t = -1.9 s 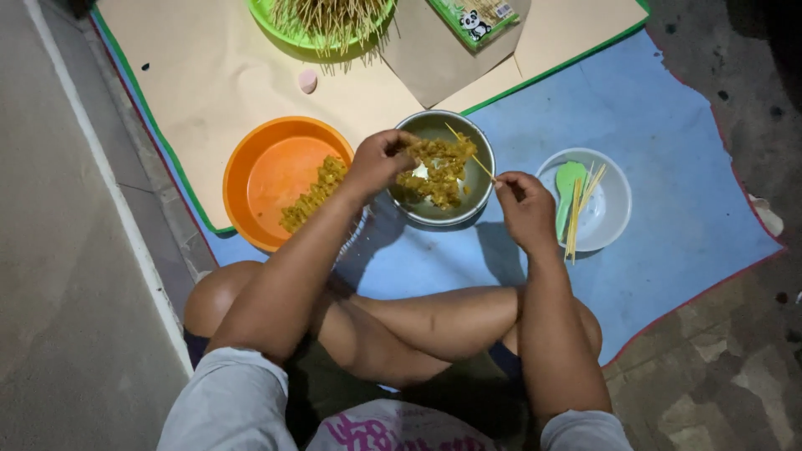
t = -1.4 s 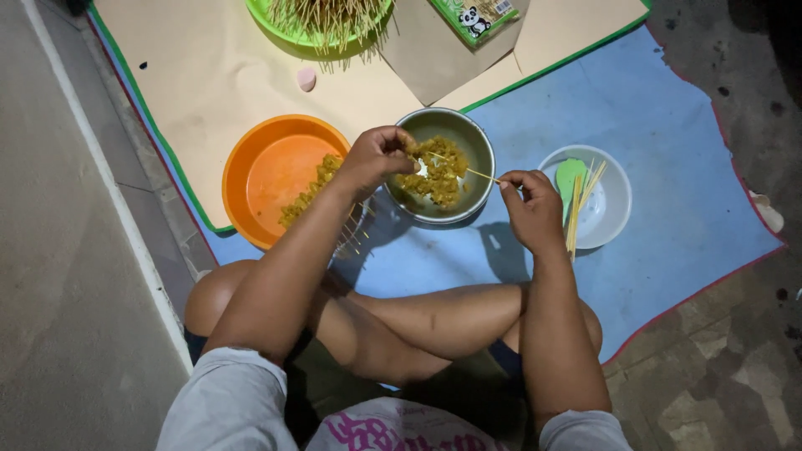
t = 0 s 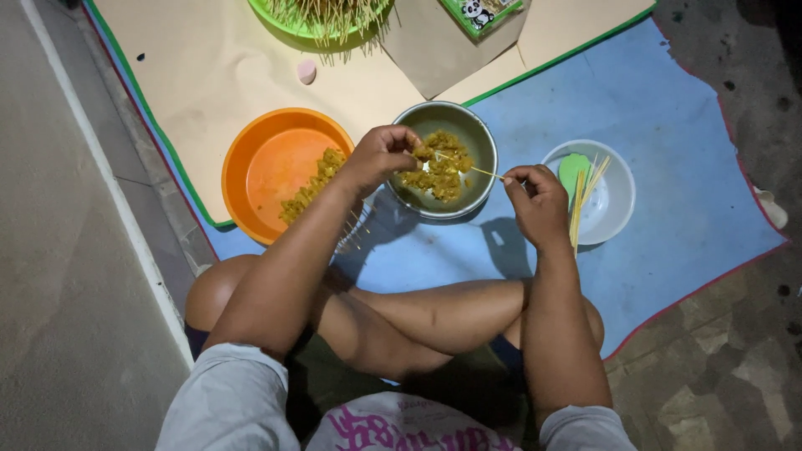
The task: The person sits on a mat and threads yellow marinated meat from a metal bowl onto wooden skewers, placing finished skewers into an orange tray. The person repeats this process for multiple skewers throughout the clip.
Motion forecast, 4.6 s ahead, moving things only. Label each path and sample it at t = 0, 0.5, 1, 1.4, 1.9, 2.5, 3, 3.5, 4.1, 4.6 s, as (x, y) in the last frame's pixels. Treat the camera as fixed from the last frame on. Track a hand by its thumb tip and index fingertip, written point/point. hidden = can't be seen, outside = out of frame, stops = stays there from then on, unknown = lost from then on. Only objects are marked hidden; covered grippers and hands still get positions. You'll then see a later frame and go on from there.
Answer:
wooden skewer loaded with yellow meat: (461, 165) (462, 167) (460, 172) (457, 174) (457, 171) (459, 155) (444, 156) (446, 149) (455, 143) (413, 158)
piece of yellow marinated meat: (422, 153) (422, 151) (419, 155) (424, 162) (434, 159) (429, 141) (418, 134) (421, 125) (439, 116) (408, 132)
left hand: (417, 169)/(422, 151) (420, 164)/(425, 152) (421, 169)/(419, 164) (424, 175)/(423, 170) (432, 174)/(433, 169) (431, 154)/(433, 136) (437, 151)/(431, 157) (448, 163)/(437, 149) (434, 196)/(432, 174) (444, 215)/(447, 202)
right hand: (507, 182)/(505, 178) (509, 183)/(506, 180) (507, 184)/(503, 181) (502, 184)/(497, 181) (499, 183)/(497, 181) (502, 175)/(498, 171) (476, 179)/(472, 173) (476, 179)/(471, 175) (488, 181)/(480, 178) (471, 184)/(470, 177)

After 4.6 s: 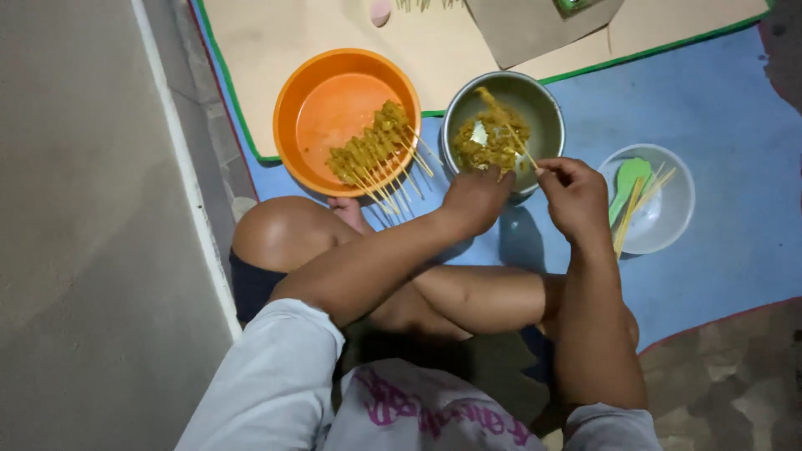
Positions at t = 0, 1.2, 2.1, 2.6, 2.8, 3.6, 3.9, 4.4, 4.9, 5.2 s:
wooden skewer loaded with yellow meat: (508, 128) (405, 136) (423, 130) stops
thin wooden skewer: hidden hidden hidden hidden (635, 212) (653, 156) (618, 149) (562, 137) (582, 130) (582, 127)
piece of yellow marinated meat: (487, 99) (390, 111) hidden hidden hidden hidden hidden hidden hidden hidden
left hand: (498, 194)/(504, 181) (502, 193)/(507, 180) (492, 182)/(505, 155) (491, 183)/(505, 152) (491, 181)/(505, 150) (483, 144)/(490, 117) (464, 117)/(475, 91) (458, 138)/(467, 116) (480, 142)/(474, 145) (483, 146)/(477, 151)
right hand: (541, 168)/(540, 160) (432, 167)/(437, 168) (622, 229)/(632, 245) (618, 231)/(634, 241) (622, 227)/(636, 236) (632, 197)/(625, 200) (589, 186)/(580, 186) (591, 176)/(580, 172) (576, 171)/(581, 165) (574, 170)/(579, 165)

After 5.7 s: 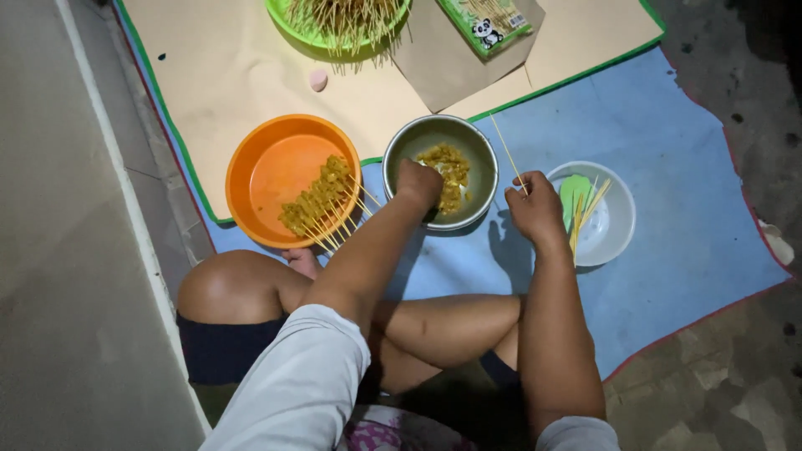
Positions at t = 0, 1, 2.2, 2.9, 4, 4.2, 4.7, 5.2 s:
thin wooden skewer: (509, 154) (509, 156) (508, 159) (489, 145) (419, 171) (420, 172) (424, 174) (428, 177)
left hand: (432, 185)/(428, 190) (444, 196)/(438, 194) (422, 174)/(422, 185) (400, 141)/(402, 134) (393, 129)/(389, 115) (398, 133)/(394, 120) (402, 140)/(398, 129) (417, 146)/(410, 132)
right hand: (509, 192)/(515, 188) (509, 194)/(514, 191) (509, 198)/(514, 194) (506, 187)/(494, 183) (446, 216)/(439, 207) stops

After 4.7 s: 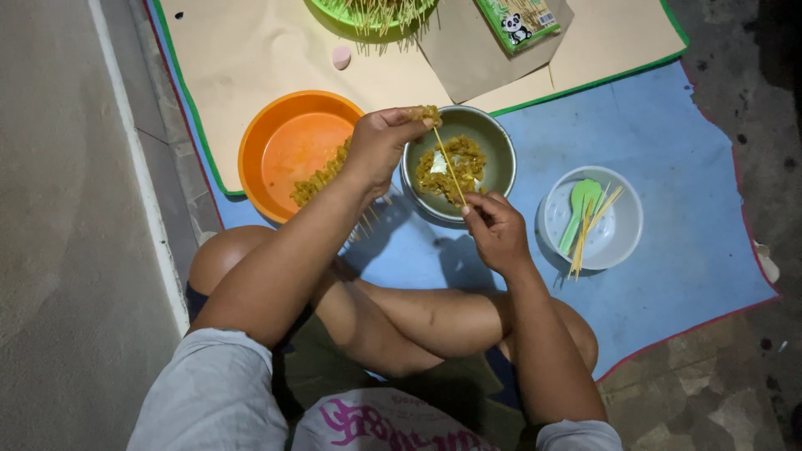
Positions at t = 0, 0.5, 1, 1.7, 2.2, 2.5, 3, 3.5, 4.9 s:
left hand: (433, 124)/(429, 113) (448, 131)/(441, 117) (437, 112)/(433, 112) (444, 127)/(438, 119) (448, 133)/(440, 123) (440, 127)/(441, 121) (437, 117)/(428, 105) (442, 122)/(435, 110) (446, 125)/(442, 122)

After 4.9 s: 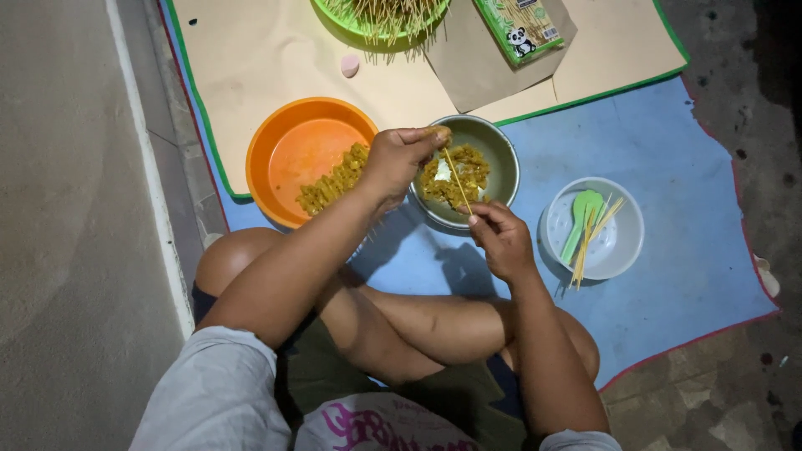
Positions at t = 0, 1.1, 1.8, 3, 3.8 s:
thin wooden skewer: (457, 179) (460, 170) (467, 168) (505, 160) (511, 159)
strip of yellow marinated meat: (442, 135) (461, 161) (463, 161) (505, 158) (510, 155)
left hand: (450, 134)/(447, 131) (470, 165)/(464, 161) (451, 148)/(456, 156) (430, 171)/(440, 144) (444, 201)/(447, 184)
right hand: (475, 217)/(466, 207) (473, 216)/(464, 207) (478, 215)/(468, 204) (524, 201)/(520, 190) (531, 195)/(525, 189)

